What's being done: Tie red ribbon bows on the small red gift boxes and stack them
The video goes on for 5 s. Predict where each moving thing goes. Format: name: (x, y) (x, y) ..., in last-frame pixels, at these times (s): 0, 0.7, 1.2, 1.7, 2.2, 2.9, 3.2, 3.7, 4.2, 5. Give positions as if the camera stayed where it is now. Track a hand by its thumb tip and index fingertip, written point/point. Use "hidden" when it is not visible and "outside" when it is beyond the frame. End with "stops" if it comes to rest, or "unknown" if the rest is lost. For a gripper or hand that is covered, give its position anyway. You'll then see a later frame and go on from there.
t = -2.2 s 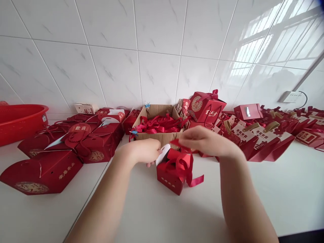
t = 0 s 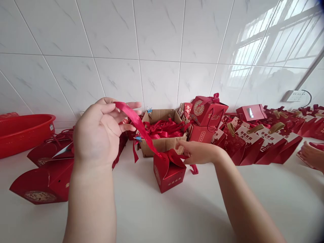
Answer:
small red gift box: (170, 171) (168, 173) (171, 174) (172, 174) (171, 177) (178, 184) (177, 185) (178, 186) (179, 187) (176, 187)
red satin ribbon: (146, 136) (170, 154) (175, 156) (174, 159) (173, 158) (185, 162) (182, 147) (185, 139) (183, 149) (183, 163)
left hand: (116, 108)/(118, 110) (139, 112)/(142, 118) (151, 116)/(151, 108) (158, 121)/(160, 102) (162, 121)/(162, 95) (157, 138)/(172, 93) (174, 143)/(190, 94) (185, 122)/(186, 116) (174, 116)/(178, 116) (157, 110)/(164, 117)
right hand: (186, 163)/(181, 154) (204, 129)/(201, 132) (204, 122)/(202, 124) (209, 116)/(211, 125) (195, 121)/(196, 130) (200, 118)/(200, 129) (190, 128)/(186, 128) (191, 126)/(184, 129) (194, 124)/(189, 126) (206, 116)/(204, 119)

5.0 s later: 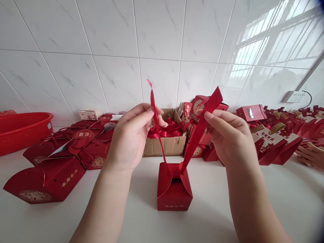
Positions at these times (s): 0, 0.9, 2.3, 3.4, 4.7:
small red gift box: (174, 189) (177, 188) (177, 188) (177, 188) (177, 200)
red satin ribbon: (181, 163) (184, 164) (186, 141) (182, 143) (176, 171)
left hand: (155, 107)/(162, 115) (165, 107)/(166, 113) (190, 130)/(175, 133) (185, 130)/(165, 152) (118, 177)/(118, 164)
right hand: (206, 114)/(205, 118) (211, 111)/(208, 118) (189, 123)/(185, 140) (194, 143)/(193, 152) (236, 173)/(230, 177)

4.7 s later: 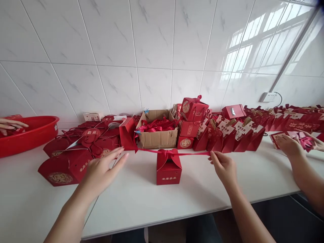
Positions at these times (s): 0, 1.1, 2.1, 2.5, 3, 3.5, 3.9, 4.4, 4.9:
red satin ribbon: (169, 153) (169, 158) (168, 159) (167, 159) (168, 157) (171, 155) (170, 156) (169, 156) (170, 152)
left hand: (128, 155)/(125, 150) (158, 156)/(152, 159) (161, 160)/(154, 163) (161, 161)/(150, 162) (160, 161)/(153, 161) (163, 162)/(154, 162) (164, 162)/(155, 162) (162, 157)/(156, 163) (169, 151)/(171, 152)
right hand: (211, 152)/(208, 156) (177, 156)/(186, 162) (174, 158)/(186, 162) (179, 160)/(189, 160) (183, 153)/(182, 159) (179, 151)/(175, 151) (177, 154)/(174, 154) (175, 153)/(175, 152) (172, 153)/(172, 155)

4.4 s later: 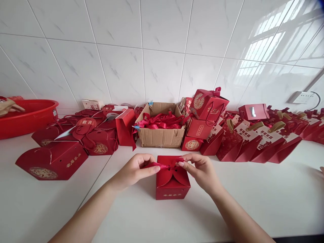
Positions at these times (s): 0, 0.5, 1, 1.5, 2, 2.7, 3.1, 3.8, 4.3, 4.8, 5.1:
small red gift box: (172, 179) (175, 181) (172, 181) (170, 182) (169, 183) (169, 183) (168, 183) (166, 189) stops
red satin ribbon: (171, 165) (172, 161) (175, 159) (173, 160) (172, 159) (171, 164) (169, 163) (172, 173) (172, 175) (163, 183) (163, 183)
left hand: (161, 166)/(153, 173) (172, 160)/(174, 163) (171, 141)/(171, 139) (170, 158)/(169, 161) (172, 163)/(171, 164) (170, 163)/(171, 165) (169, 164)/(168, 163) (165, 169)/(169, 170) (167, 171)/(172, 172) (164, 164)/(168, 160) (160, 164)/(164, 163)
right hand: (179, 162)/(180, 160) (176, 161)/(175, 163) (172, 165)/(173, 175) (176, 160)/(174, 167) (176, 161)/(181, 160) (174, 165)/(171, 171) (174, 164)/(169, 173) (181, 165)/(180, 159) (179, 169)/(173, 166) (179, 172)/(164, 182) (179, 174)/(164, 185)

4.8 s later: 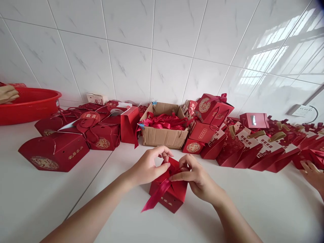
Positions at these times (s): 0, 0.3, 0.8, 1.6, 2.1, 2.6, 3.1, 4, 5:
red satin ribbon: (166, 181) (166, 181) (166, 180) (166, 180) (167, 180) (173, 174) (175, 173) stops
left hand: (168, 163)/(172, 159) (164, 163)/(168, 162) (168, 168)/(168, 172) (165, 170)/(170, 176) (175, 168)/(165, 171) (176, 170)/(167, 172) (179, 171)/(174, 169) (177, 171)/(171, 174) (176, 171)/(162, 173)
right hand: (183, 172)/(168, 180) (182, 174)/(167, 183) (182, 174)/(167, 182) (183, 174)/(168, 183) (183, 174)/(169, 184) (186, 165)/(187, 165) (186, 162)/(185, 158) (183, 162)/(193, 174) (185, 159)/(188, 168)

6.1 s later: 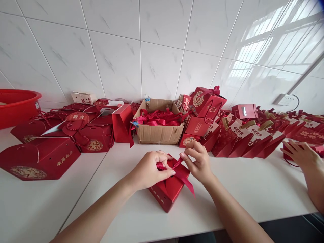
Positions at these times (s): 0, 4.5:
small red gift box: (169, 185) (212, 79)
red satin ribbon: (175, 171) (218, 61)
right hand: (182, 153)/(184, 159) (172, 157)/(170, 141)

